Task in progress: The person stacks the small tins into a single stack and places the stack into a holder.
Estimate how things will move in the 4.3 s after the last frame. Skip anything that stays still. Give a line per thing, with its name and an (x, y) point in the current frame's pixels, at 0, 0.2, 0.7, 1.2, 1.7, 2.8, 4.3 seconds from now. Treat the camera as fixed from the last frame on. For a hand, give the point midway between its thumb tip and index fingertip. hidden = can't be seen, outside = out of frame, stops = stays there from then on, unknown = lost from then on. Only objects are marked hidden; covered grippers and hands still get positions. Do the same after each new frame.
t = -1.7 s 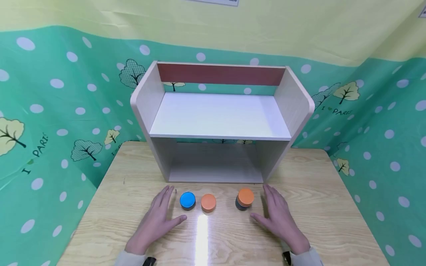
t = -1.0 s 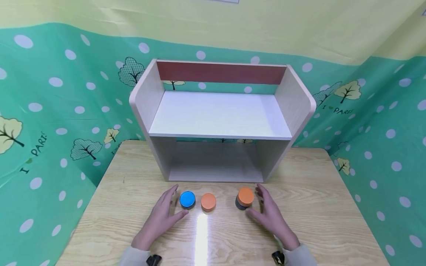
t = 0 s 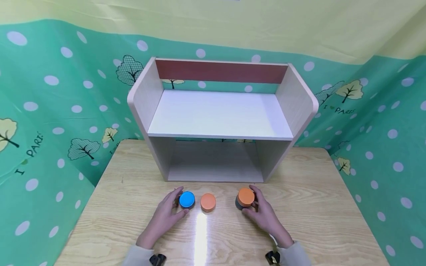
blue round tin: (187, 200) (187, 200) (187, 200) (187, 200) (188, 198) (198, 193) (218, 190)
left hand: (182, 200) (183, 201) (183, 200) (183, 200) (184, 199) (194, 194) (214, 189)

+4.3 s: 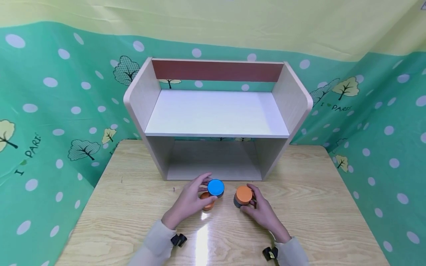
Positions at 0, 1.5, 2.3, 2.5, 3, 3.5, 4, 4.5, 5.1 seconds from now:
blue round tin: (216, 188) (234, 188) (245, 190) stops
left hand: (212, 188) (231, 185) (243, 188) (244, 188) (244, 189) (244, 190) (231, 189) (219, 188) (206, 189)

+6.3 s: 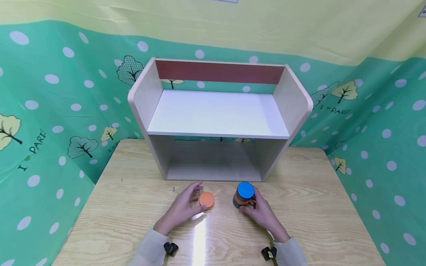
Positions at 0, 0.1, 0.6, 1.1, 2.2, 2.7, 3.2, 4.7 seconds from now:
orange round tin: (206, 200) (206, 200) (206, 200) (206, 200) (206, 199) (206, 198) (208, 195) (217, 188)
left hand: (202, 196) (202, 197) (202, 198) (203, 198) (203, 197) (203, 196) (205, 193) (212, 184)

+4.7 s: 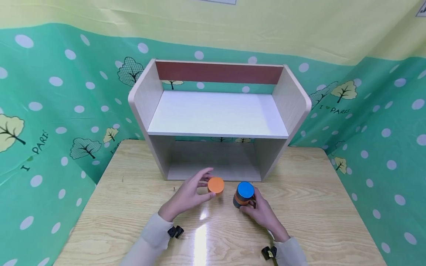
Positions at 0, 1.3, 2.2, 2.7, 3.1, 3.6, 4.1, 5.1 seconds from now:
orange round tin: (216, 186) (227, 181) (239, 181) (244, 183) (247, 185) stops
left hand: (212, 184) (224, 178) (237, 177) (242, 179) (245, 181) (245, 182) (242, 183) (231, 192)

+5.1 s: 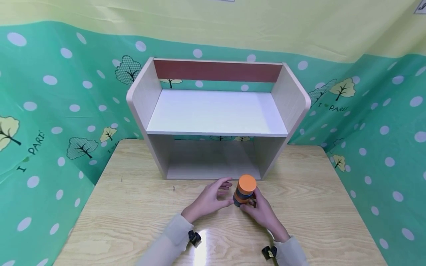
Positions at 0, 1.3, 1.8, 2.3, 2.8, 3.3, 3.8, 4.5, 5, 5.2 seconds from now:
blue round tin: (244, 194) (244, 194) (244, 194) (244, 193) (244, 194) (242, 193) (236, 193) (229, 192) (224, 191) (223, 190)
orange round tin: (247, 185) (247, 185) (246, 185) (246, 185) (245, 186) (243, 184) (237, 183) (230, 182) (224, 180) (223, 179)
stacked pair of orange and dark blue tins: (241, 201) (241, 201) (242, 201) (241, 201) (241, 202) (239, 201) (233, 201) (227, 200) (222, 200) (221, 199)
left hand: (231, 191) (235, 194) (236, 195) (236, 195) (236, 195) (233, 195) (227, 195) (221, 193) (216, 193) (215, 192)
right hand: (241, 197) (243, 197) (243, 197) (242, 197) (242, 197) (240, 197) (235, 196) (228, 194) (223, 192) (222, 192)

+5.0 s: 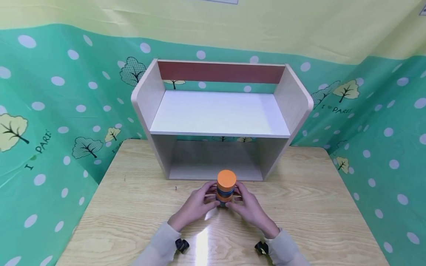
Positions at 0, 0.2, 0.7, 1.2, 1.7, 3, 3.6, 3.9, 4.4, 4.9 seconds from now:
blue round tin: (226, 191) (225, 190) (224, 187) (226, 183) (227, 177) (228, 153) (228, 139) (228, 131) (230, 113) (230, 97)
orange round tin: (226, 180) (225, 179) (226, 175) (227, 171) (228, 164) (230, 137) (230, 121) (231, 113) (232, 92) (232, 76)
stacked pair of orange and dark blue tins: (224, 200) (223, 199) (223, 197) (224, 193) (225, 189) (225, 168) (225, 155) (226, 149) (227, 133) (227, 118)
left hand: (218, 193) (217, 192) (216, 189) (216, 186) (217, 183) (216, 162) (215, 149) (216, 142) (217, 126) (217, 110)
right hand: (225, 193) (224, 192) (225, 190) (226, 187) (228, 183) (229, 163) (229, 151) (230, 144) (231, 127) (231, 112)

